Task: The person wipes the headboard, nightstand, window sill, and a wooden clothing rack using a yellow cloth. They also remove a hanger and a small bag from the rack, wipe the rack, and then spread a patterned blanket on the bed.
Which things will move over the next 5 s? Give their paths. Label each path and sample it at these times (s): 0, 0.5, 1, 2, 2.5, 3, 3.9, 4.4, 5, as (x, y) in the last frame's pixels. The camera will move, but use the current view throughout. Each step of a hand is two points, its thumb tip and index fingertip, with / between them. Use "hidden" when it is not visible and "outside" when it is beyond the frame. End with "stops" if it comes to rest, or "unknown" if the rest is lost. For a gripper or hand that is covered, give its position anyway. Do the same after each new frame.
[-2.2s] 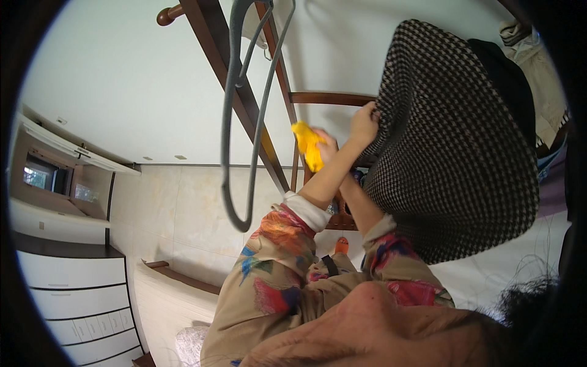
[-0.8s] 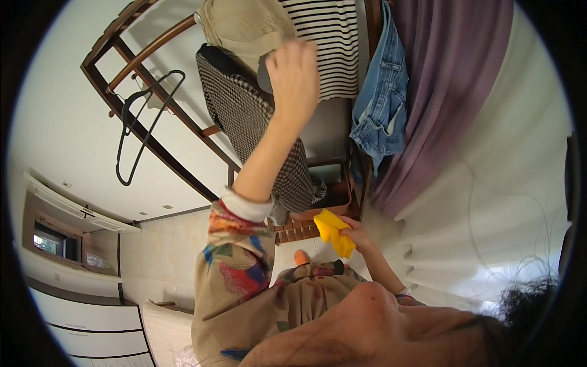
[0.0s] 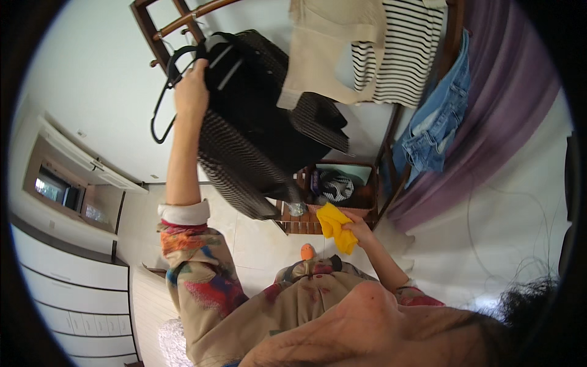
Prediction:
yellow cloth: (336, 227) (336, 202) (345, 194) (358, 183) (389, 152) (392, 195) (335, 231) (296, 231) (279, 191)
houndstooth jacket on a hanger: (257, 124) (220, 108) (239, 116) (228, 131) (228, 138) (228, 135) (265, 161) (293, 139) (323, 150)
left hand: (196, 79)/(204, 62) (330, 59)/(289, 29) (280, 111)/(286, 90) (278, 146)/(283, 132) (293, 168)/(297, 154) (295, 170)/(296, 155) (264, 220)/(252, 209) (294, 198)/(288, 181) (316, 209)/(313, 193)
right hand: (342, 228)/(335, 212) (342, 204)/(340, 186) (391, 111)/(393, 106) (360, 182)/(359, 172) (383, 156)/(386, 153) (384, 183)/(388, 182) (336, 228)/(331, 224) (295, 231)/(295, 223) (282, 189)/(275, 179)

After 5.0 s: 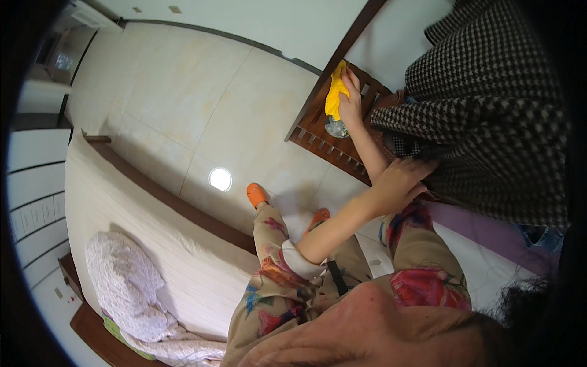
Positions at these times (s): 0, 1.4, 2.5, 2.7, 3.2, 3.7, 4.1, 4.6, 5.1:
yellow cloth: (336, 92) (356, 63) (380, 77) (375, 88) (334, 144) (419, 211) (429, 194) (427, 256) (314, 199)
houndstooth jacket on a hanger: (486, 119) (459, 112) stops
small clear plastic bag: (337, 127) (343, 118) (293, 143) (296, 141) (327, 114) (332, 115) stops
brown woven basket with checked fabric and purple box: (394, 124) (394, 124) (394, 124) (394, 124) (394, 124) (394, 124) (415, 154) (387, 218) (261, 159)
left hand: (420, 189)/(435, 162) (344, 129)/(348, 123) (290, 150)/(293, 141) (292, 148)/(296, 139) (320, 117)/(324, 109) (353, 107)/(350, 89) (384, 117)/(379, 100) (324, 199)/(328, 188) (197, 165)/(199, 156)
right hand: (342, 93)/(339, 71) (352, 62)/(347, 50) (372, 76)/(375, 64) (364, 86)/(367, 76) (334, 155)/(327, 149) (430, 211)/(432, 207) (441, 176)/(442, 175) (435, 234)/(434, 230) (307, 188)/(312, 188)

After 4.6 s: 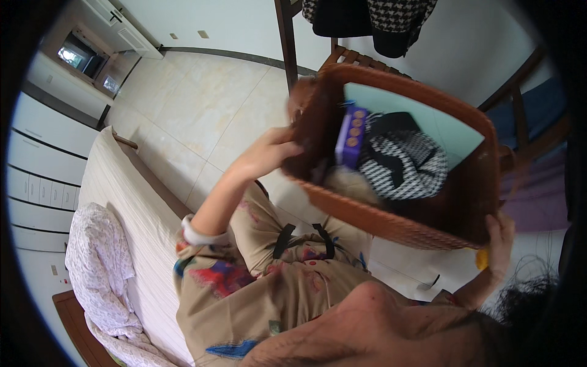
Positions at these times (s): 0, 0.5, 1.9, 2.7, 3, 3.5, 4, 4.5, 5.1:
yellow cloth: (482, 258) (312, 191) (413, 100) (424, 94) (418, 109) (434, 134) (447, 115) (433, 180) (464, 128)
brown woven basket with checked fabric and purple box: (394, 158) (253, 142) (256, 161) stops
left hand: (299, 151)/(309, 143) (192, 148)/(197, 141) (351, 134)/(355, 129) (383, 133)/(385, 124) stops
right hand: (488, 215)/(486, 214) (303, 173)/(312, 178) (389, 78)/(386, 76) (418, 89)/(420, 87) (409, 115)/(405, 110) (441, 132)/(439, 128) (441, 113)/(440, 108) (438, 179)/(436, 179) (456, 125)/(458, 120)

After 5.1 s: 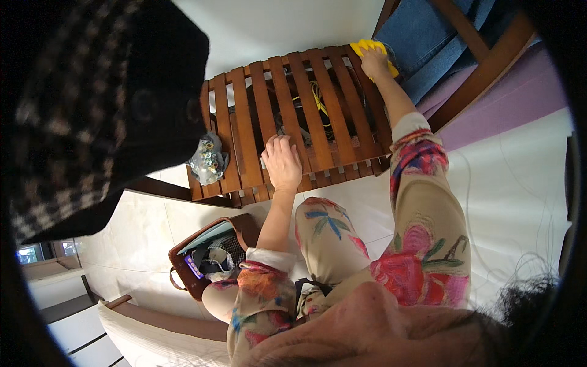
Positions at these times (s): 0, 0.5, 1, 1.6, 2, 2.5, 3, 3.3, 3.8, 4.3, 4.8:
yellow cloth: (372, 54) (400, 136) (316, 192) (266, 223) (257, 255) (183, 298) (196, 286) (160, 316) (145, 289) (182, 124) (159, 199)
brown woven basket with checked fabric and purple box: (211, 257) (211, 257) (211, 257) (211, 257) (211, 257) (216, 253) (219, 249) (196, 273) (278, 223) (296, 93) (297, 105)
left hand: (293, 146)/(288, 138) (283, 144)/(275, 134) (277, 199)/(282, 180) (224, 221)/(220, 211) (231, 252)/(238, 243) (167, 287)/(163, 288) (183, 274)/(184, 273) (142, 302)/(143, 299) (101, 262)/(105, 242) (151, 84)/(163, 83) (112, 191)/(111, 177)
right hand: (361, 59)/(360, 50) (393, 138)/(396, 129) (337, 171)/(315, 172) (299, 197)/(292, 178) (261, 287)/(243, 284) (255, 233)/(261, 213) (245, 235)/(245, 232) (236, 267)/(227, 264) (435, 73)/(406, 50) (412, 17)/(399, 10) (463, 68)/(474, 47)

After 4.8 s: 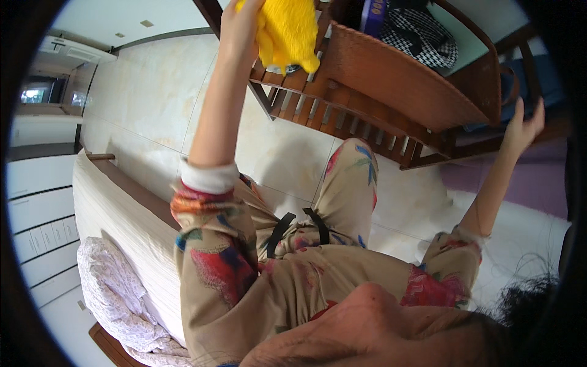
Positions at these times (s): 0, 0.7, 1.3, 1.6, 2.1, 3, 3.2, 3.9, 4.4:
yellow cloth: (286, 32) (272, 129) (300, 78) (299, 32) (304, 71) (322, 53) (331, 54) (309, 92) (295, 66)
left hand: outside (268, 115)/(266, 111) (256, 98)/(240, 94) (263, 94)/(255, 92) (263, 95)/(256, 91) (260, 95)/(252, 93) (262, 95)/(255, 93) stops
right hand: (515, 95)/(525, 92) (275, 139)/(275, 118) (300, 72)/(305, 63) (298, 44)/(301, 36) (300, 75)/(299, 69) (310, 52)/(312, 45) (314, 56)/(318, 49) (312, 89)/(311, 85) (291, 63)/(292, 59)

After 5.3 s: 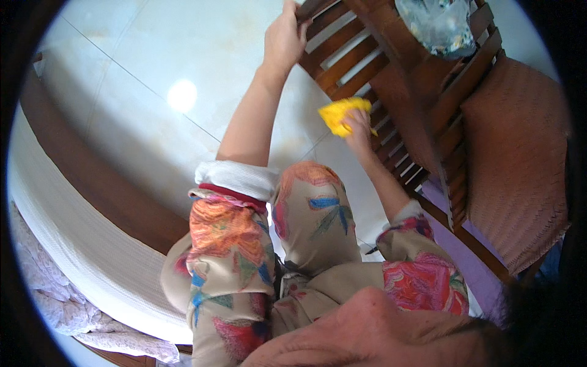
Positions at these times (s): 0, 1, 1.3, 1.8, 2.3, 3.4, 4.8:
yellow cloth: (343, 116) (351, 136) (402, 179) (419, 168) (403, 151) hidden (376, 188)
brown woven basket with cables: (408, 115) (408, 115) (395, 107) (417, 114) (429, 133) (438, 134) (413, 127)
left hand: (309, 21)/(298, 11) (313, 28)/(277, 7) (373, 70)/(363, 43) (395, 69)/(383, 49) (406, 110)/(398, 105) (414, 124)/(414, 120) (409, 144)/(401, 144)
right hand: (346, 124)/(341, 122) (357, 145)/(349, 133) (401, 168)/(403, 162) (430, 160)/(424, 148) (417, 148)/(424, 140) (442, 109)/(451, 103) (380, 189)/(375, 181)

